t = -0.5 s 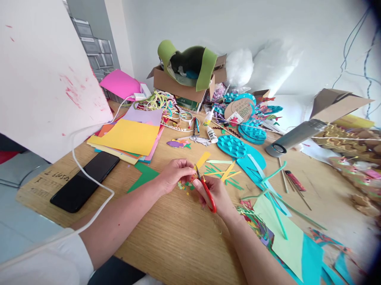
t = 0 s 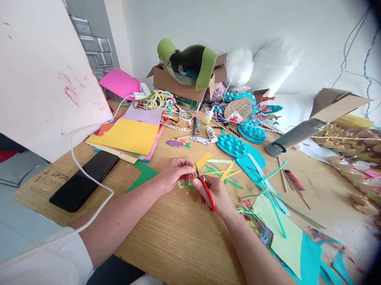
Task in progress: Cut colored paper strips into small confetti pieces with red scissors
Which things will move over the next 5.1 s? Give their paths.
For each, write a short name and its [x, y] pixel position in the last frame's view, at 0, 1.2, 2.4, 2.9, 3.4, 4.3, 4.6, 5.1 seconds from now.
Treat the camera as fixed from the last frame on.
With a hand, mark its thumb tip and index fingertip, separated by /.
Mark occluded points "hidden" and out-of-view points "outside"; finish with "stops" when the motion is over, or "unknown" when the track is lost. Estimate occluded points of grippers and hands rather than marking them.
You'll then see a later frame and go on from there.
yellow paper strip: [203, 161] [204, 163] [206, 170] [207, 173] [207, 175] [207, 175] [205, 176] [204, 176]
right hand: [188, 181]/[199, 192] [188, 181]/[199, 192] [188, 183]/[196, 192] [187, 184]/[195, 191] [187, 184]/[198, 193] [189, 182]/[191, 188] stops

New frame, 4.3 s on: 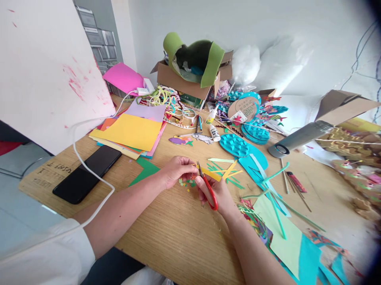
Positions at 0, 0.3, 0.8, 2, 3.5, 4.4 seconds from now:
red-handled scissors: [207, 186] [208, 187] [207, 187] [218, 190] [212, 190] [215, 185]
yellow paper strip: [210, 173] [207, 174] [206, 174] [198, 164] [203, 171] [200, 163]
left hand: [200, 170]/[195, 172] [198, 169]/[194, 171] [198, 169]/[194, 172] [198, 163]/[194, 165] [199, 165]/[195, 166] [196, 161]/[193, 163]
right hand: [191, 180]/[193, 186] [190, 180]/[194, 187] [190, 180]/[194, 188] [201, 185]/[208, 197] [192, 185]/[204, 193] [198, 176]/[207, 190]

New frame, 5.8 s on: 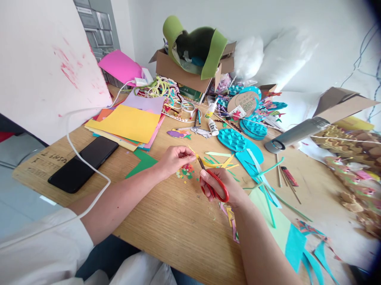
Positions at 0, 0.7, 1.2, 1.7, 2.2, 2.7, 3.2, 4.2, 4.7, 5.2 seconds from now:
yellow paper strip: [194, 153] [193, 152] [193, 151] [193, 151] [194, 151] [194, 152] [196, 152] [198, 158] [196, 165] [195, 167]

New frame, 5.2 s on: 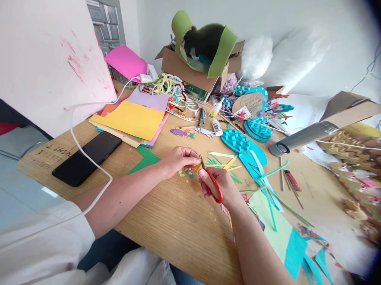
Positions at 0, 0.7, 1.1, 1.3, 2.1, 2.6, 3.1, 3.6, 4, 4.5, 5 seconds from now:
red-handled scissors: [212, 180] [212, 180] [212, 180] [212, 180] [212, 180] [212, 180] [212, 180] [212, 180] [216, 177] [215, 176] [216, 172]
right hand: [194, 172]/[203, 185] [195, 172]/[203, 185] [194, 172]/[203, 185] [194, 173]/[203, 185] [194, 173]/[204, 185] [193, 173]/[205, 185] [193, 174]/[205, 186] [193, 174]/[206, 186] [199, 168]/[205, 182] [198, 167]/[205, 180] [204, 168]/[203, 170]

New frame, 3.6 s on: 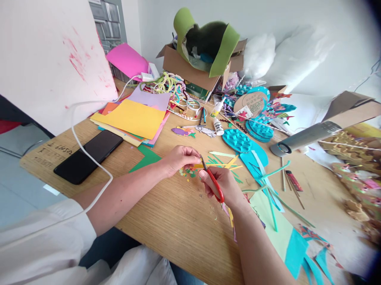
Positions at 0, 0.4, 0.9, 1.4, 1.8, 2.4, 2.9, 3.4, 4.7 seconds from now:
red-handled scissors: [213, 179] [217, 176] [216, 175] [217, 172] [218, 172] [218, 172] [210, 174] [206, 177] [207, 178]
left hand: [202, 161]/[198, 162] [202, 160]/[199, 161] [202, 160]/[199, 161] [204, 167]/[201, 169] [205, 167]/[202, 169] [206, 167]/[202, 170] [203, 158]/[200, 159] stops
right hand: [194, 173]/[207, 185] [200, 167]/[206, 181] [199, 166]/[206, 179] [205, 167]/[204, 170] [204, 167]/[205, 173] [205, 167]/[206, 173] [199, 165]/[202, 178] [193, 167]/[198, 179] [193, 167]/[197, 180]

